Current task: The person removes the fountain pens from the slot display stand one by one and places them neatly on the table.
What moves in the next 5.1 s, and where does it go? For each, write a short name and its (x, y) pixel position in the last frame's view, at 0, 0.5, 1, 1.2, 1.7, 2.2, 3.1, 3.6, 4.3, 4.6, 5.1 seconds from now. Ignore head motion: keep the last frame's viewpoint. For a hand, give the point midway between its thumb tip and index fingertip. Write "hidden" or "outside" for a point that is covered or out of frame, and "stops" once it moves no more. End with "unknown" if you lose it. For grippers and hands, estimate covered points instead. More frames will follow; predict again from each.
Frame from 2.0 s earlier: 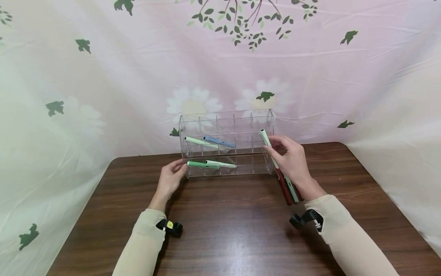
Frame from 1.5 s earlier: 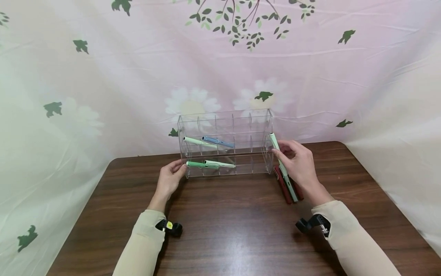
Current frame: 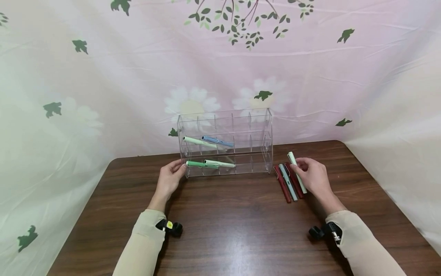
right hand: (298, 164) (300, 170) (301, 170) (301, 168) (298, 161) (289, 158) (265, 158) (253, 159) (240, 161) (234, 161) (225, 162)

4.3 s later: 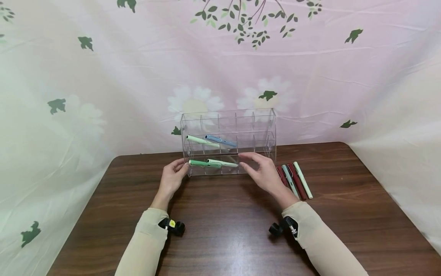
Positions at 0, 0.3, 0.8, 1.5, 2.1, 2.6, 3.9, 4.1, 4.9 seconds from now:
pale green fountain pen: (223, 163) (223, 163) (223, 163) (223, 163) (221, 163) (223, 160) (239, 154) (244, 153) (265, 156)
right hand: (243, 161) (237, 161) (228, 162) (221, 162) (221, 164) (222, 161) (241, 154) (246, 154) (267, 157)

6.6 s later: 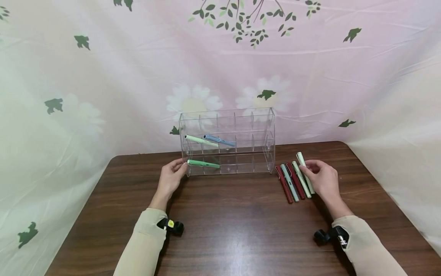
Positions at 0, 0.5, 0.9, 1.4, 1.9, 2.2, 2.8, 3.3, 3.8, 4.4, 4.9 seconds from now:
right hand: (308, 165) (309, 169) (310, 171) (309, 163) (301, 158) (293, 154) (274, 150) (260, 147) (250, 145) (236, 143) (227, 139)

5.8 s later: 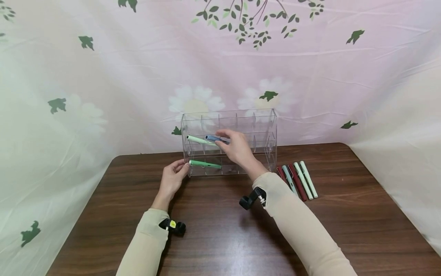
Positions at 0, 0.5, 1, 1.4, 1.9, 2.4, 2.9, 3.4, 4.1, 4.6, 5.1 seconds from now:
blue fountain pen: (220, 140) (221, 140) (223, 137) (228, 132) (237, 124) (244, 128) (254, 133) (262, 138) (273, 150) (283, 157) (294, 161)
right hand: (218, 137) (218, 139) (221, 136) (226, 130) (236, 121) (247, 122) (256, 126) (263, 131) (274, 141) (284, 146) (295, 150)

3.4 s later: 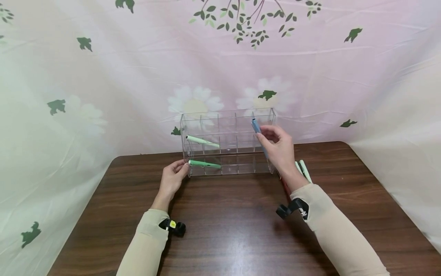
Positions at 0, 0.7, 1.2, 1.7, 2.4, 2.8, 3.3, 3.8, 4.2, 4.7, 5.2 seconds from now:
blue fountain pen: (260, 137) (273, 149) (283, 156) (293, 160) (305, 164) (311, 170) (316, 176) (317, 178) stops
right hand: (262, 131) (273, 140) (283, 146) (294, 150) (308, 154) (314, 159) (317, 164) (319, 169) (318, 170) (319, 165) (316, 159)

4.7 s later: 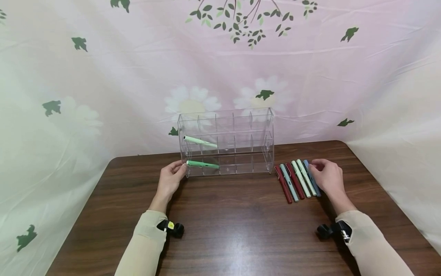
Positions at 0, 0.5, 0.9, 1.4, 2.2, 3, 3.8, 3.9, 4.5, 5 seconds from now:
right hand: (317, 164) (313, 158) (304, 155) (292, 154) (271, 154) (243, 158) (219, 162) (216, 163) (206, 162) (201, 163)

